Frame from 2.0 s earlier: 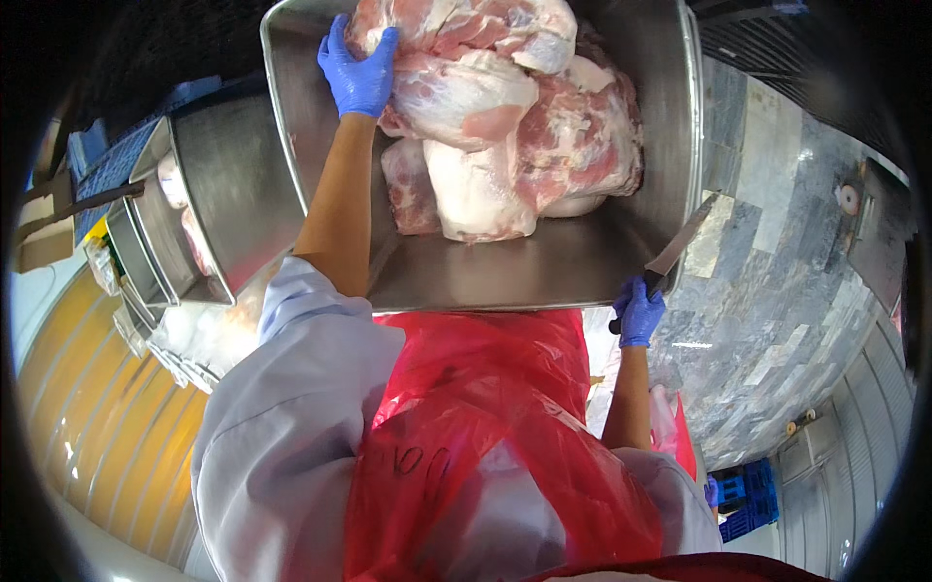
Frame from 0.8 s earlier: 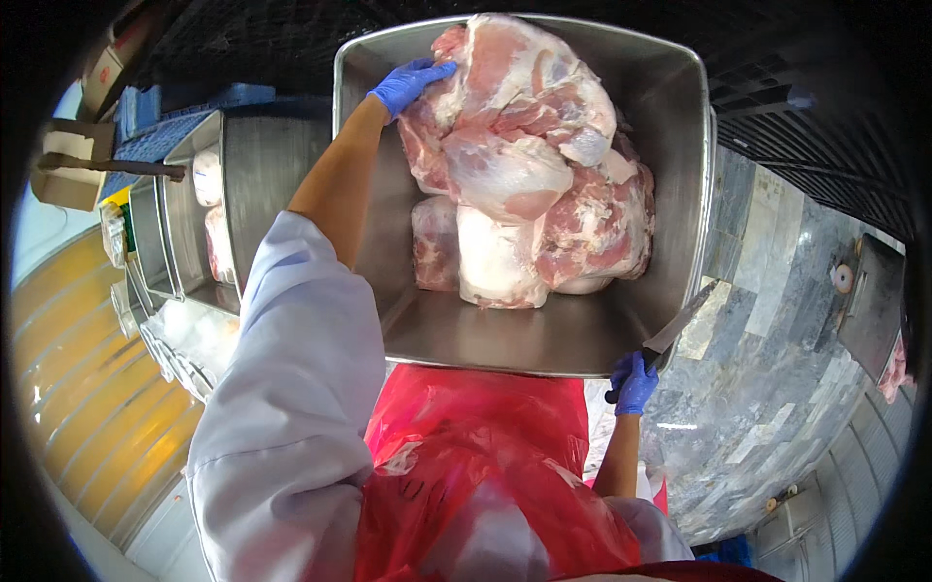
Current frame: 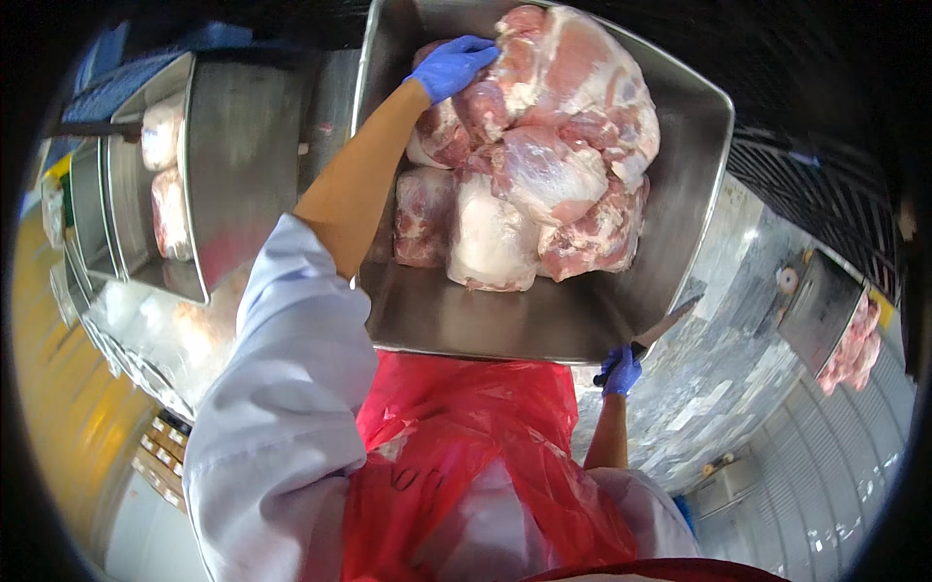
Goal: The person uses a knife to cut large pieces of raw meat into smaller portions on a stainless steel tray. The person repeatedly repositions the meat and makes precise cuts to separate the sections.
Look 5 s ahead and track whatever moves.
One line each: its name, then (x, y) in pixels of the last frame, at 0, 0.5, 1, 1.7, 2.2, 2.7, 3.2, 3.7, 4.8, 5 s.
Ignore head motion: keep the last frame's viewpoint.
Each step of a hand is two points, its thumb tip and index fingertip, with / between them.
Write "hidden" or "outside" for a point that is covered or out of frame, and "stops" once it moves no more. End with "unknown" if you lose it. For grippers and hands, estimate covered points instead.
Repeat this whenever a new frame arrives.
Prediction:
long knife with black handle: (651, 335) (639, 323) (631, 312) (637, 303) (503, 167) (538, 144) (601, 144) (648, 172) (599, 177) (563, 184)
large boneless raw pork leg: (553, 116) (534, 110) (515, 102) (527, 122) (527, 122) (537, 119) (555, 131) (529, 120) (533, 131) (526, 129)
left hand: (496, 49)/(494, 48) (601, 189)/(614, 161) (590, 188)/(600, 160) (546, 299)/(557, 273) (458, 247)/(447, 224) (459, 166)/(502, 129) (586, 160)/(594, 115) (666, 181)/(659, 146) (566, 215)/(593, 181) (514, 237)/(548, 196)
right hand: (626, 340)/(621, 351) (616, 334)/(608, 340) (607, 328)/(601, 329) (609, 315)/(596, 310) (562, 233)/(569, 211) (602, 154)/(625, 129) (638, 148)/(641, 132) (608, 104)/(629, 66) (613, 95)/(626, 63) (605, 91)/(623, 60)

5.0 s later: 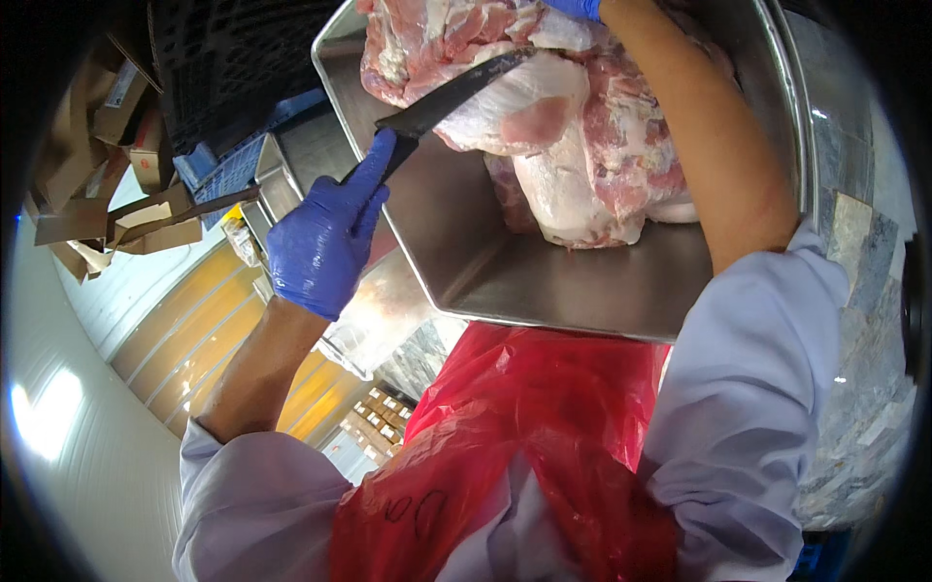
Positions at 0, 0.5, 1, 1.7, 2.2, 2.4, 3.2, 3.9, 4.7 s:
long knife with black handle: (427, 112) (346, 93) (351, 94) (383, 38) (414, 77) (435, 90) (372, 88) (444, 55) (454, 68)
large boneless raw pork leg: (481, 61) (477, 63) (473, 67) (476, 48) (471, 43) (472, 55) (460, 63) (488, 53) (484, 60)
left hand: (375, 193)/(389, 140) (304, 161)/(310, 110) (297, 147)/(306, 101) (328, 51)/(365, 11) (382, 126)/(402, 78) (391, 148)/(405, 105) (319, 145)/(330, 100) (380, 104)/(405, 59) (416, 112)/(418, 77)
right hand: outside (566, 25)/outside (560, 13)/(559, 4) outside outside outside outside (589, 183)/(608, 170) (520, 165)/(555, 151)

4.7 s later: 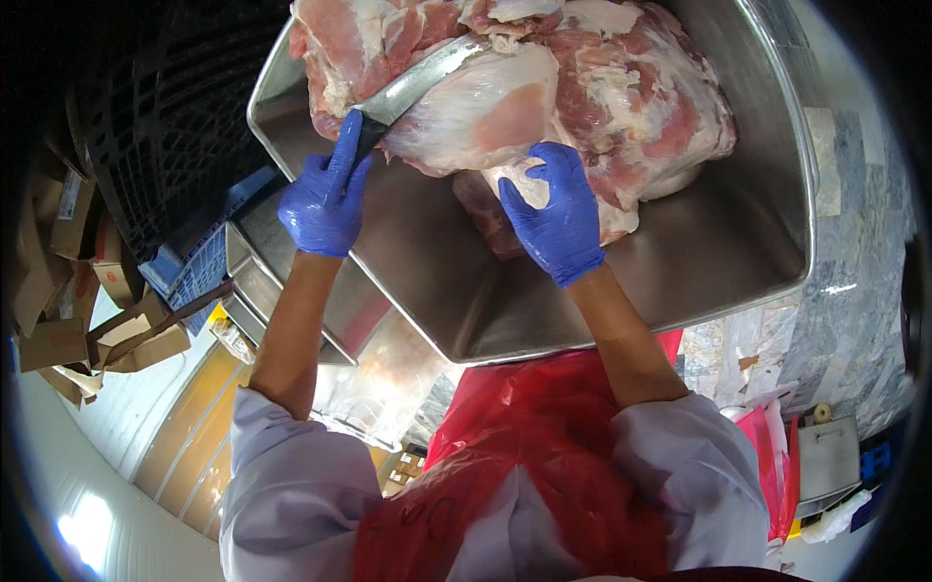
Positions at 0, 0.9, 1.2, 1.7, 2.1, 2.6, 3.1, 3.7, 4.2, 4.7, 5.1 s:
long knife with black handle: (396, 99) (382, 94) (368, 22) (422, 64) (446, 59) (434, 58) (370, 42) (262, 143) (281, 103) (331, 83) (348, 92)
large boneless raw pork leg: (430, 70) (427, 56) (431, 51) (422, 50) (433, 44) (437, 51) (443, 57) (447, 59) (498, 77) (511, 60) (521, 65)
left hand: (368, 161)/(359, 119) (322, 180)/(322, 119) (278, 78)/(322, 3) (353, 113)/(368, 65) (378, 110)/(380, 64) (358, 126)/(346, 111) (375, 81)/(365, 96) (324, 128)/(331, 121) (329, 97)/(340, 80) (356, 73)/(363, 64) (383, 82)/(399, 77)
right hand: (500, 184)/(532, 156) (483, 152)/(530, 149) (475, 143)/(535, 128) (467, 155)/(522, 133) (470, 151)/(533, 127) (503, 106)/(552, 76) (510, 53)/(539, 56) (534, 3)/outside (578, 24)/outside (564, 28)/outside outside

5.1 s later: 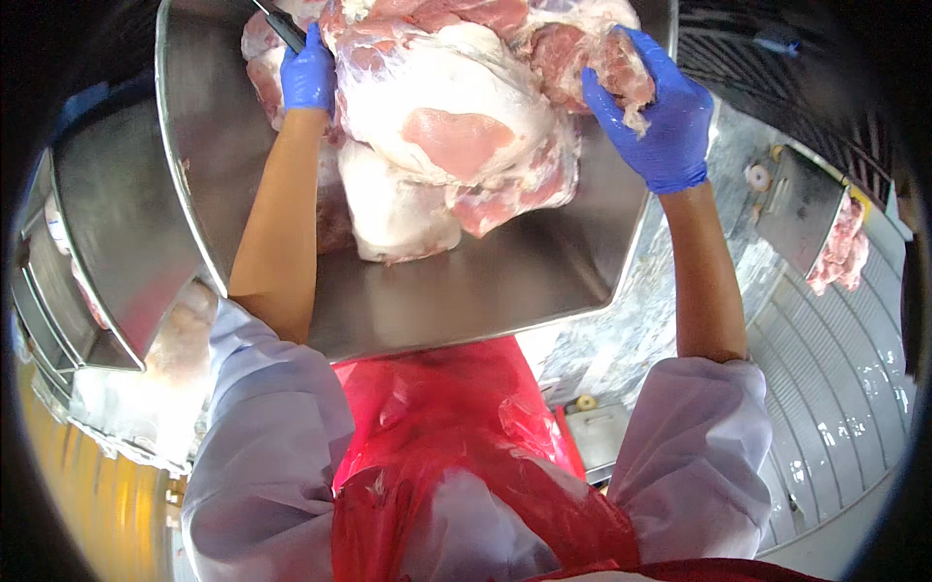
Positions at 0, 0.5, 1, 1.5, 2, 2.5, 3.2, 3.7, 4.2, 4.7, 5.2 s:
long knife with black handle: (272, 16) (281, 6) (310, 0) (320, 3) outside outside outside (230, 130) (260, 123) (265, 116) (278, 141)
large boneless raw pork leg: (459, 84) (516, 4) (529, 3) outside outside outside (520, 2) (525, 16) (528, 24) (527, 24) (473, 8)
left hand: (314, 26)/(328, 29) outside/(356, 9) (345, 27)/(349, 43) (335, 34)/(341, 55) (361, 10)/(363, 31) (380, 3)/(380, 24) (347, 44)/(357, 55) (280, 154)/(297, 155) (305, 159)/(324, 159) (305, 153)/(320, 152) (312, 183)/(321, 181)
right hand: (588, 78)/(617, 38) (641, 5)/(631, 7) (550, 86)/(549, 81) (589, 29)/(592, 24) (555, 49)/(555, 51) (596, 21)/(582, 15) (615, 23)/(626, 20) outside (615, 12)/(600, 20) (592, 78)/(599, 65) outside

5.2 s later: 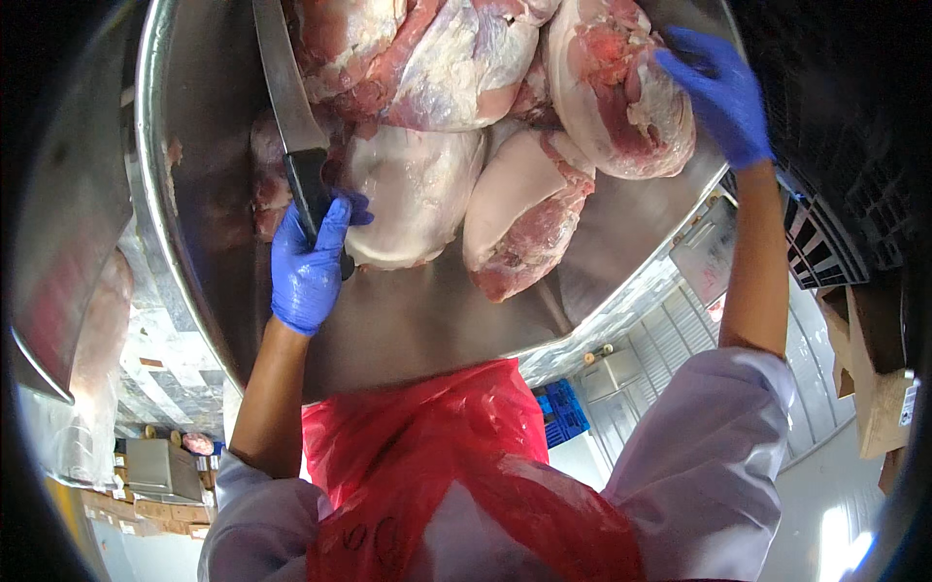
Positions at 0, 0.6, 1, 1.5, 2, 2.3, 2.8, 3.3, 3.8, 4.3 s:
long knife with black handle: (297, 119) (303, 134) (315, 130) (329, 122) (394, 79) (338, 75) (411, 45) outside (355, 40) (645, 194)
large boneless raw pork leg: (622, 84) (625, 87) (624, 90) (621, 86) (607, 85) (593, 81) (606, 87) (589, 78) (610, 77) (653, 102)
left hand: (345, 204)/(350, 198) (347, 216)/(354, 209) (360, 214)/(364, 208) (366, 212)/(369, 207) (384, 184)/(386, 174) (388, 159)/(386, 160) (434, 137)/(421, 112) (474, 27)/(468, 20) (398, 117)/(395, 121) (584, 279)/(574, 233)
right hand: (664, 54)/(660, 34) (636, 30)/(643, 26) (673, 34)/(668, 33) (687, 36)/(679, 34) (652, 57)/(632, 64) (627, 38)/(604, 43) (637, 47)/(613, 47) (655, 56)/(628, 53) (642, 31)/(620, 32) (593, 268)/(603, 239)

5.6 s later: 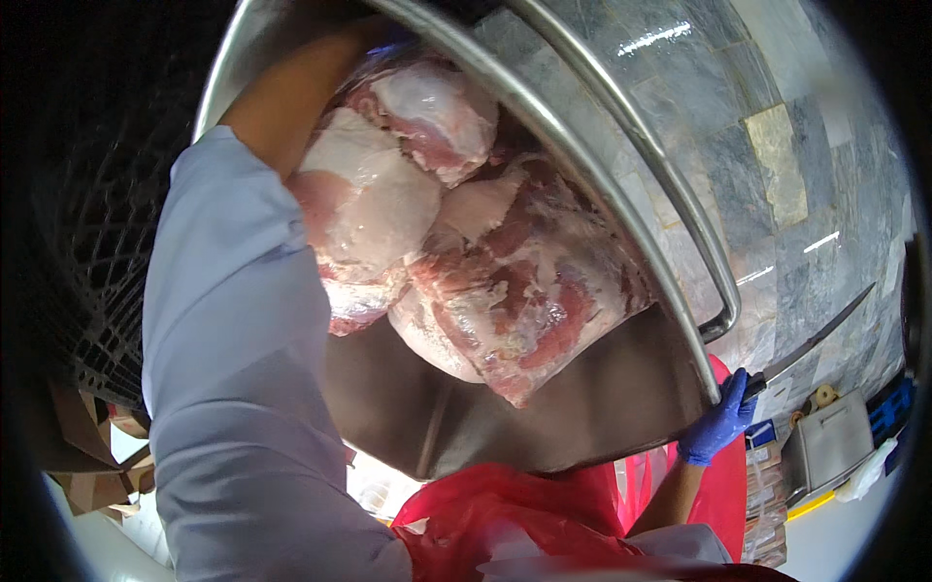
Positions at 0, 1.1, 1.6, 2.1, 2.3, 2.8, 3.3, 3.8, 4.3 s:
long knife with black handle: (794, 355) (785, 330) (799, 363) (749, 359) (771, 321) (796, 311) (751, 339) (755, 288) (777, 295)
large boneless raw pork leg: (390, 160) (376, 163) (398, 177) (328, 199) (340, 185) (400, 131) (402, 126) (414, 161) (343, 229)
left hand: (447, 31)/(446, 34) (383, 53)/(392, 51) (437, 33)/(433, 37) (366, 176)/(356, 143) (379, 129)/(373, 97) (292, 165)/(284, 134) (289, 136)/(292, 118) (402, 146)/(394, 132) (469, 285)/(470, 256)
right hand: (742, 371)/(734, 379) (736, 349)/(753, 344) (755, 377)/(756, 372) (725, 349)/(734, 348) (721, 343)/(726, 341) (748, 332)/(756, 328) (738, 337)/(737, 329) (724, 341)/(727, 336) (730, 329)/(731, 332)

